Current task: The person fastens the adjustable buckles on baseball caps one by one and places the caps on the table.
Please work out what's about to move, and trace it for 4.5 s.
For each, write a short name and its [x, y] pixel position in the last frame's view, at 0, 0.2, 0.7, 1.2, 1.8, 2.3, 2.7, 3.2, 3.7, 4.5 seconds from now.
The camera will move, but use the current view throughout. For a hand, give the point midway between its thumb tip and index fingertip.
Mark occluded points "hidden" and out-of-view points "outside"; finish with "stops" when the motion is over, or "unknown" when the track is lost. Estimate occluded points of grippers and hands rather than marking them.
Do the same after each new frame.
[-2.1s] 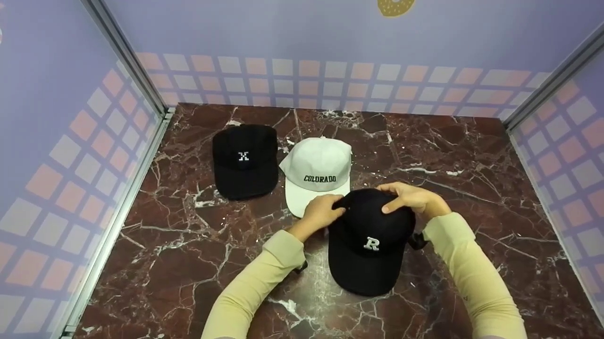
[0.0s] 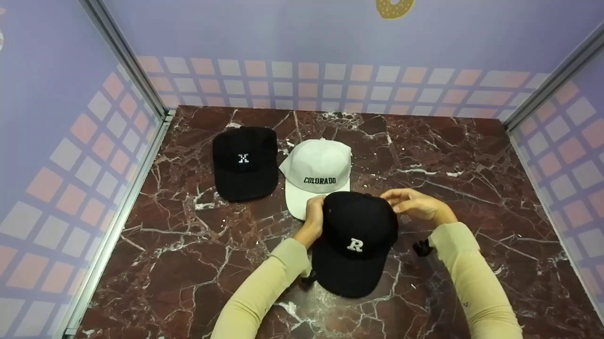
black baseball cap with white letter R: [355, 242] [352, 239] [354, 238] [356, 236] [358, 235] [358, 237] [360, 239] [361, 244] [366, 239] [374, 227]
left hand: [320, 201] [314, 200] [325, 190] [332, 188] [333, 188] [329, 186] [323, 200] [329, 202] [331, 197] [343, 188]
right hand: [384, 202] [384, 209] [384, 206] [385, 197] [384, 187] [374, 184] [370, 188] [369, 195] [375, 190] [387, 178]

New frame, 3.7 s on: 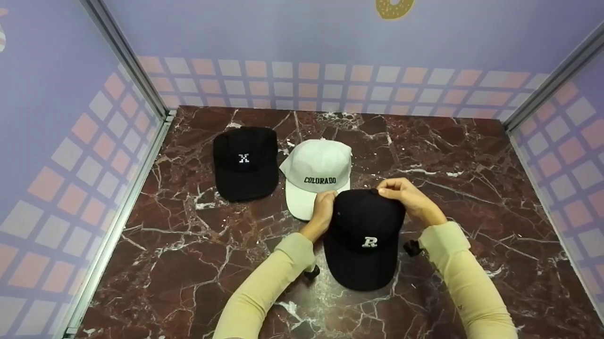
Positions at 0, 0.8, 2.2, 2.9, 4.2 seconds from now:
black baseball cap with white letter R: [366, 238] [375, 227] [382, 227] [389, 214] hidden
left hand: [331, 197] [343, 188] [348, 202] [360, 201] unknown
right hand: [375, 190] [387, 178] [411, 195] [419, 185] unknown

